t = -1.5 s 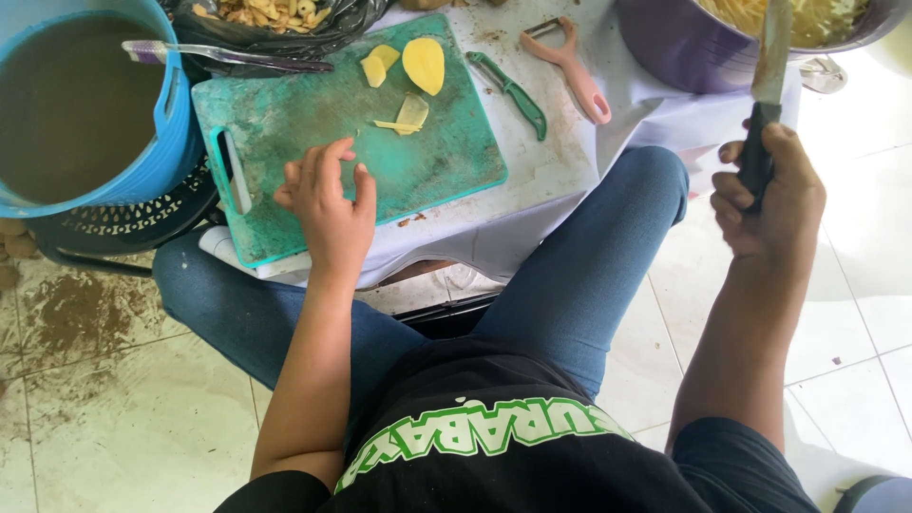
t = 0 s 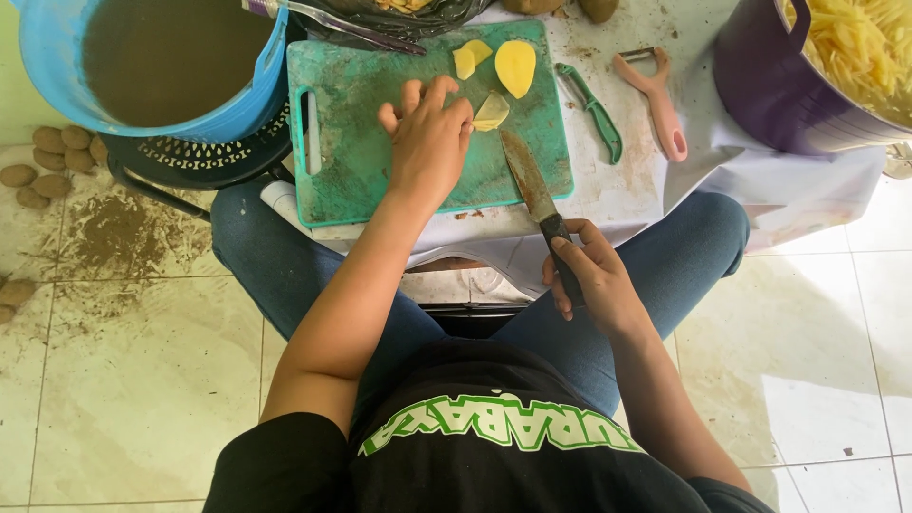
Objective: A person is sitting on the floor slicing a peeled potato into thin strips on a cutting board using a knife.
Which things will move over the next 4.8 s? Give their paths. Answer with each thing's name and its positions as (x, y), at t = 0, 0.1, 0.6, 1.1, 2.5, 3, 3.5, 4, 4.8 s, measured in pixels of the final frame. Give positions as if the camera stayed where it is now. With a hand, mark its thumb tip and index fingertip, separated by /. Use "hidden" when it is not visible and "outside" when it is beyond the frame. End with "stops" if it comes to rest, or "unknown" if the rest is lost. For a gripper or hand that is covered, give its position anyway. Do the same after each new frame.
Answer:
black-handled kitchen knife: (542, 208) (539, 210) (529, 202) (665, 152) (550, 169) (535, 189) (546, 198) (526, 192) (513, 183)
thin pale potato slice: (493, 108) (493, 108) (493, 108) (493, 108) (497, 111) (471, 116) (457, 163) (455, 151) (467, 156)
few thin potato strips: (484, 124) (486, 120) (508, 139) (641, 62) hidden hidden hidden hidden hidden
left hand: (466, 124)/(466, 125) (466, 123)/(463, 127) (492, 141)/(496, 139) (476, 141)/(475, 121) (476, 145)/(475, 134) (467, 129)/(457, 147) (465, 189)/(442, 188) (474, 154)/(459, 173) (471, 173)/(459, 157)
right hand: (562, 240)/(551, 233) (560, 241)/(549, 235) (553, 232)/(535, 225) (679, 202)/(675, 174) (581, 196)/(567, 177) (567, 221)/(556, 190) (573, 239)/(566, 201) (549, 238)/(546, 196) (527, 226)/(523, 181)

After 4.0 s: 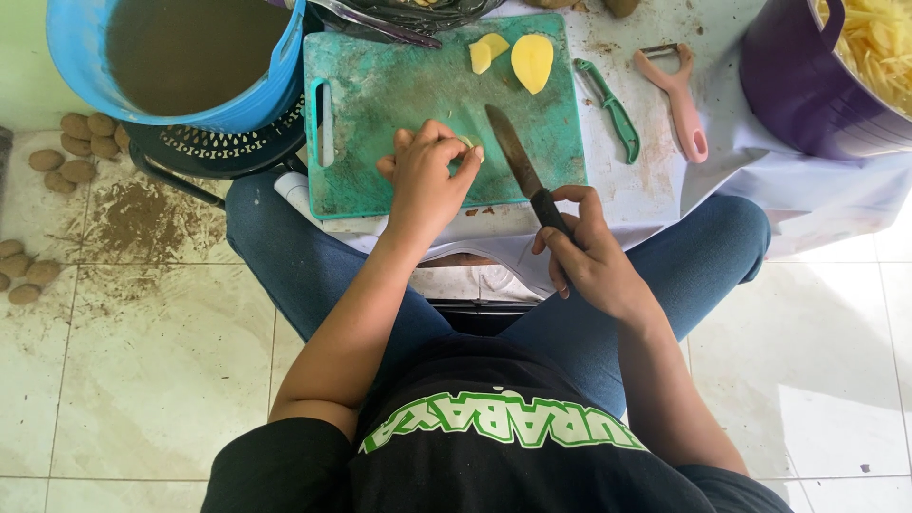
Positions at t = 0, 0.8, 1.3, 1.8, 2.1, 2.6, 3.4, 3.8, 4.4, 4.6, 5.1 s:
black-handled kitchen knife: (533, 188) (519, 179) (499, 179) (508, 185) (501, 184) (518, 184) (512, 185) (493, 179) (509, 187) (500, 184) (515, 177)
thin pale potato slice: (463, 147) (475, 152) (479, 155) hidden hidden hidden hidden (478, 149) (481, 155) (484, 151) (482, 158)
left hand: (481, 150)/(467, 169) (478, 168)/(466, 152) (480, 154)/(475, 151) (476, 147)/(471, 145) stops
right hand: (555, 236)/(553, 193) (533, 223)/(530, 177) (509, 218)/(498, 165) (523, 227)/(512, 180) (516, 223)/(503, 175) (526, 223)/(517, 178) (524, 221)/(513, 177) (505, 214)/(492, 170) (522, 227)/(511, 180) (515, 225)/(501, 181) (526, 212)/(515, 168)

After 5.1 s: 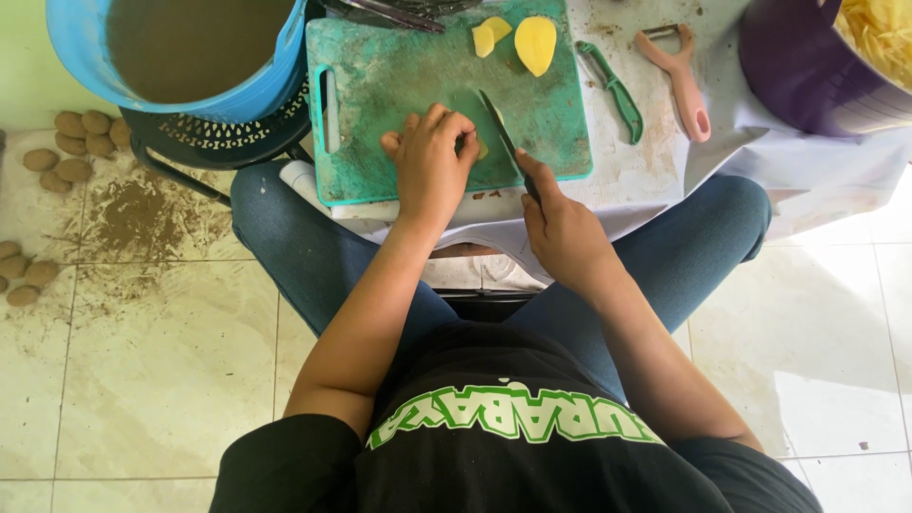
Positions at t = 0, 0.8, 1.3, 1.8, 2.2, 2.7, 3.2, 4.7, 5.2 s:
black-handled kitchen knife: (519, 164) (513, 168) (498, 166) (505, 178) (508, 182) (503, 176) (521, 168) (519, 185) (518, 184)
thin pale potato slice: (483, 147) (492, 127) stops
right hand: (531, 199)/(518, 154) (525, 206)/(512, 161) (513, 210)/(497, 165) (520, 215)/(507, 172) (523, 225)/(509, 179) (520, 215)/(506, 173) (534, 210)/(524, 164) (534, 226)/(522, 184) (532, 225)/(523, 179)

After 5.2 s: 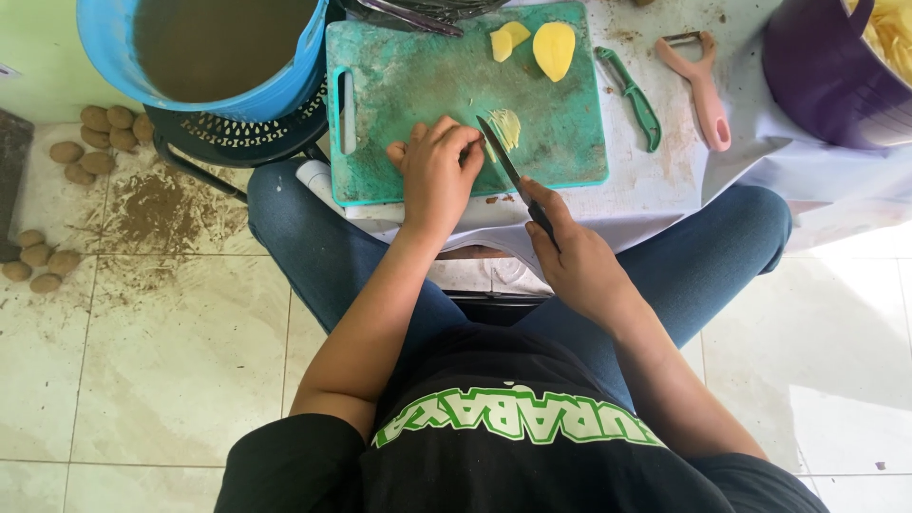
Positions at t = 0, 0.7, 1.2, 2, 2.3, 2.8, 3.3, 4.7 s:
black-handled kitchen knife: (522, 187) (520, 171) (598, 171) (589, 159) (589, 149) (585, 132) (738, 63) outside
thin pale potato slice: (503, 131) (504, 127) (502, 132) (503, 133) (505, 125) (507, 100) hidden hidden
left hand: (477, 145)/(478, 142) (482, 151)/(477, 148) (484, 139)/(484, 142) (491, 140)/(492, 137) (484, 138)/(492, 122) (479, 138)/(480, 114) (479, 140)/(478, 118) (474, 141)/(474, 121)
right hand: (535, 228)/(527, 181) (533, 207)/(521, 162) (626, 186)/(600, 153) (622, 161)/(590, 154) (621, 149)/(593, 147) (618, 133)/(594, 127) (780, 79)/(760, 53) outside

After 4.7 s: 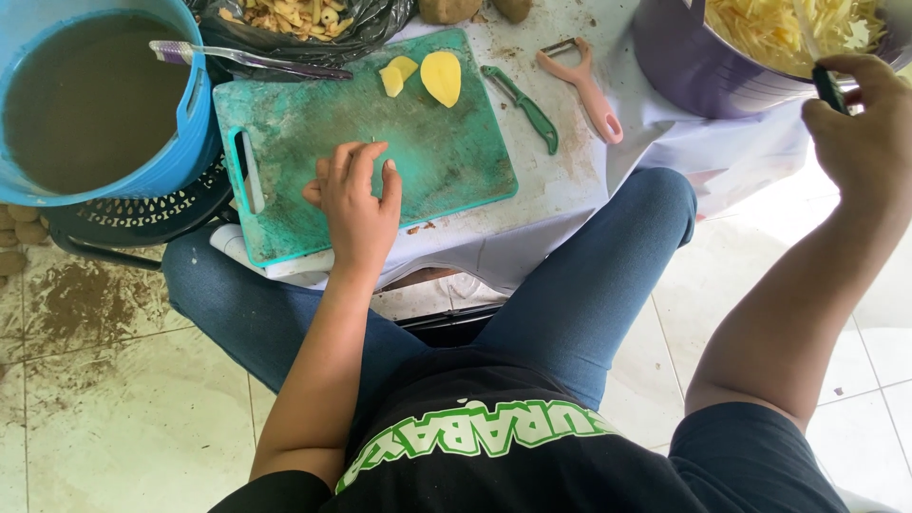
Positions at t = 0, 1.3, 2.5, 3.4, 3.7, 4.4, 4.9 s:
black-handled kitchen knife: (817, 60) (474, 112) (493, 159) (468, 201) (459, 196) (455, 207) (450, 203)
peeled potato half: (442, 77) (470, 66) stops
small yellow potato slice: (390, 81) (390, 81) (403, 138) (412, 175) stops
small yellow potato slice: (405, 67) (405, 67) (421, 122) (453, 113) stops
left hand: (392, 167)/(387, 148) (389, 166)/(388, 154) (400, 144)/(396, 151) (418, 188)/(413, 163) (421, 179)/(413, 166) stops
right hand: (817, 114)/(833, 58) (492, 130)/(486, 106) (518, 176)/(503, 148) (487, 228)/(475, 197) (470, 220)/(457, 178) (483, 243)/(460, 202) (469, 231)/(450, 192)

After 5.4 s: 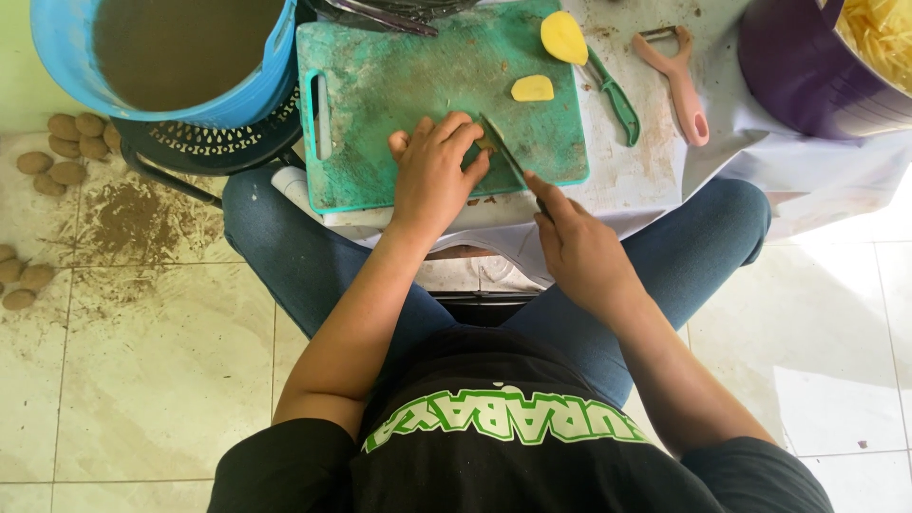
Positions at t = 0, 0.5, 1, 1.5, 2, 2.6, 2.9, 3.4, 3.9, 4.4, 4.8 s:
black-handled kitchen knife: (524, 178) (505, 157) (513, 173) (516, 179) (505, 163) stops
small yellow potato slice: (486, 144) (487, 140) (491, 137) (494, 131) stops
right hand: (543, 216)/(531, 175) (522, 201)/(507, 159) (532, 213)/(517, 169) (539, 222)/(523, 184) (525, 207)/(509, 165) (528, 212)/(511, 170) (526, 210)/(507, 170) (527, 212)/(512, 166) (529, 210)/(515, 166) (531, 207)/(512, 168) (523, 208)/(510, 166)

